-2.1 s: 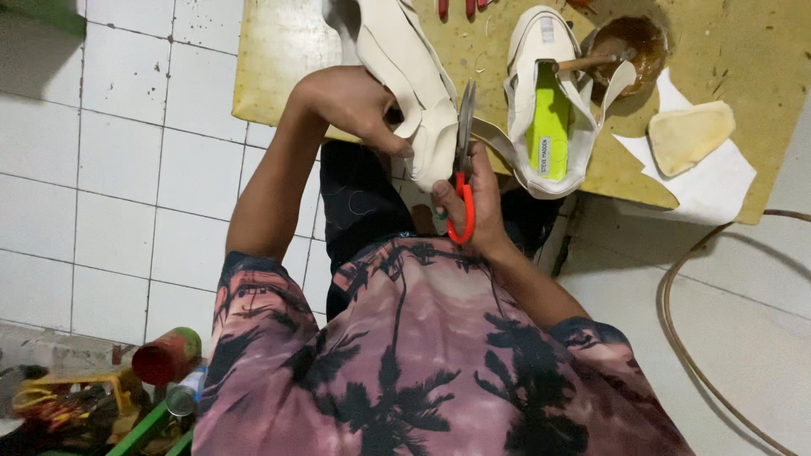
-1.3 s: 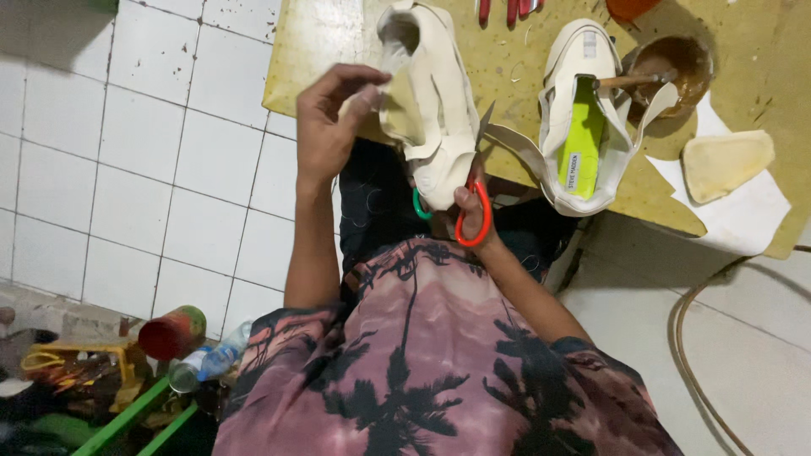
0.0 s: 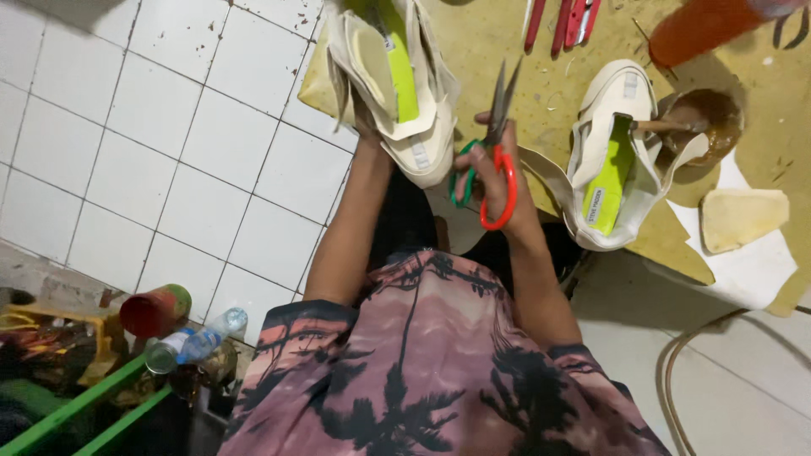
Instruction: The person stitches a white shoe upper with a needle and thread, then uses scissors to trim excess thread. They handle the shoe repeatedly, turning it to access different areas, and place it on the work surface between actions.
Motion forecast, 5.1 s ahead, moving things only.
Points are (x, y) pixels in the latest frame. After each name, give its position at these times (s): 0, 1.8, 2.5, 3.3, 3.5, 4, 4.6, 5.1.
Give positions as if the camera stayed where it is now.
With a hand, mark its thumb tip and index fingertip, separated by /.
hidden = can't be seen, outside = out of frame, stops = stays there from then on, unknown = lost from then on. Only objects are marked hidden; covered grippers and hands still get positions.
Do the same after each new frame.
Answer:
white shoe upper with green insole: (397, 76) (410, 93) (413, 74) (419, 62) (417, 65) (425, 70) stops
scissors with red and green handles: (489, 155) (516, 82) (510, 78) (522, 78) stops
left hand: (359, 64)/(411, 36) (346, 36)/(369, 8) (363, 48)/(351, 8) (368, 44)/(359, 15) (405, 41)/outside (381, 54)/(389, 19) (380, 57)/(397, 19) (379, 68)/(394, 25)
right hand: (474, 151)/(476, 128) (490, 94)/(498, 91) (475, 131)/(511, 77) (481, 162)/(487, 146) (483, 162)/(489, 147) stops

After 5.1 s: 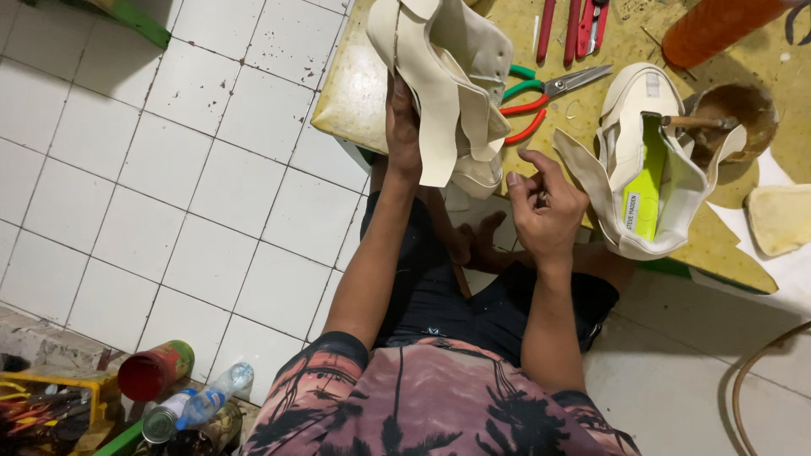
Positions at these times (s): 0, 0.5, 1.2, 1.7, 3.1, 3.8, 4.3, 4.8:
white shoe upper with green insole: (446, 91) (448, 92) (448, 92) (447, 92) (419, 103) (421, 104) (418, 98) (398, 99)
left hand: (401, 84)/(412, 44) (415, 96)/(422, 55) (416, 99)/(422, 59) (414, 94)/(421, 55) (375, 82)/(414, 58) (367, 87)/(398, 53) (409, 93)/(413, 69) (419, 120)/(405, 102)

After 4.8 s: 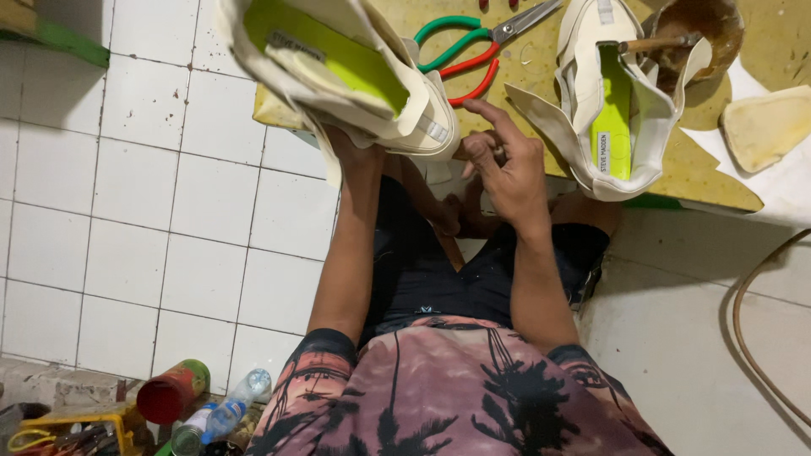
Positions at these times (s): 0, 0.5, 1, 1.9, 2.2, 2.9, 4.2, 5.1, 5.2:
white shoe upper with green insole: (345, 73) (391, 169) (419, 228) (437, 238) (426, 234) (423, 229) (453, 227) stops
left hand: (372, 93)/(353, 76) (368, 199)/(359, 193) (385, 260)/(393, 263) (457, 256)/(452, 247) (457, 256)/(448, 257) (473, 228)/(461, 228) (473, 237)/(466, 219) (465, 226)/(470, 214) (459, 228)/(466, 217)
right hand: (467, 149)/(464, 116) (488, 206)/(502, 166) (483, 247)/(494, 227) (496, 266)/(511, 247) (490, 259)/(513, 234) (492, 254)/(517, 231) (518, 228)/(526, 210) (487, 215)/(493, 209) (490, 217)/(493, 212)

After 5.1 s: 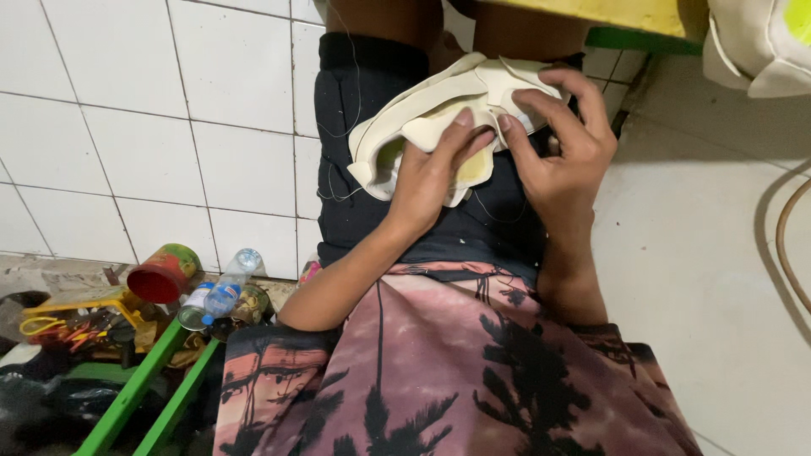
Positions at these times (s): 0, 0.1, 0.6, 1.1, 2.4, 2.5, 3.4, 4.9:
white shoe upper with green insole: (450, 122) (450, 123) (456, 135) (458, 142) (459, 145) (459, 146) (455, 149) (454, 151)
left hand: (471, 127)/(478, 101) (460, 130)/(472, 103) (476, 173)/(477, 125) (461, 159)/(479, 155) (409, 152)/(457, 127) (407, 151)/(457, 129) (424, 192)/(435, 195) (428, 205)/(442, 199)
right hand: (510, 114)/(521, 104) (514, 119)/(521, 109) (535, 127)/(515, 116) (540, 134)/(518, 126) (470, 183)/(471, 174) (466, 182)/(464, 174) (442, 195)/(434, 194) (432, 191)/(432, 190)

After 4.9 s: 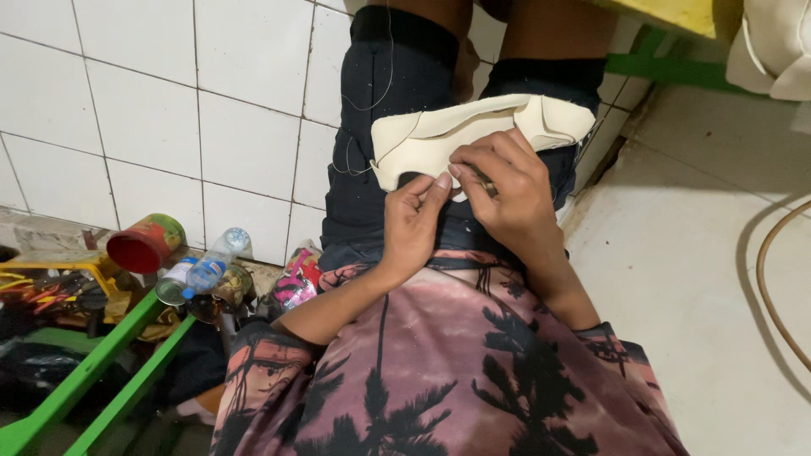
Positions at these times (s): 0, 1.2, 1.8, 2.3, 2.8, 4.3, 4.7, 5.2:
white shoe upper with green insole: (475, 137) (475, 145) (469, 141) (473, 145) (474, 145) (460, 145) stops
left hand: (439, 190)/(453, 186) (437, 185)/(438, 191) (445, 178)/(444, 169) (440, 182)/(440, 176) (456, 174)/(452, 172) (459, 179)/(452, 133) (463, 184)/(467, 160) (459, 178)/(463, 154)
right hand: (453, 169)/(452, 167) (530, 154)/(518, 152) (508, 164)/(507, 153) (487, 179)/(491, 179) (487, 176)/(480, 166) (476, 154)/(414, 157) (503, 171)/(475, 157) (507, 179)/(500, 160)

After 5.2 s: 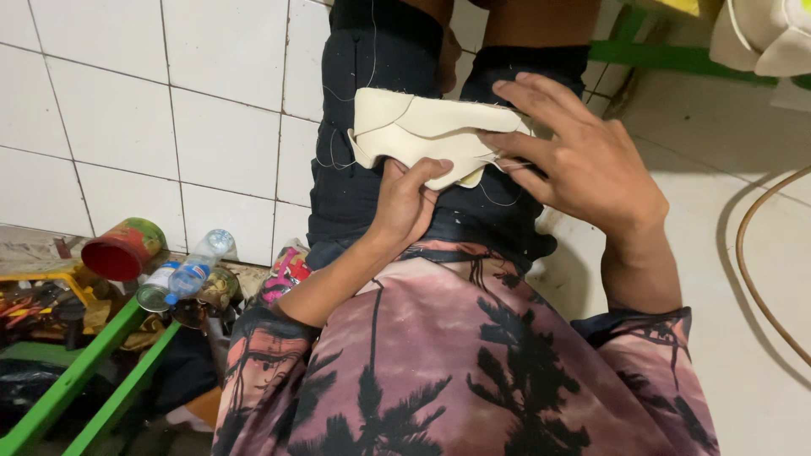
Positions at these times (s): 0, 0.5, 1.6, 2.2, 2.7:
white shoe upper with green insole: (446, 136) (447, 131) (454, 113) (455, 98) (448, 92)
left hand: (451, 169)/(454, 144) (453, 165)/(458, 151) (458, 133)/(452, 151) (495, 111)/(484, 114) (492, 98)/(507, 78)
right hand: (500, 168)/(493, 148) (522, 161)/(520, 152) (517, 132)/(527, 135) (524, 108)/(533, 111) (522, 94)/(535, 104)

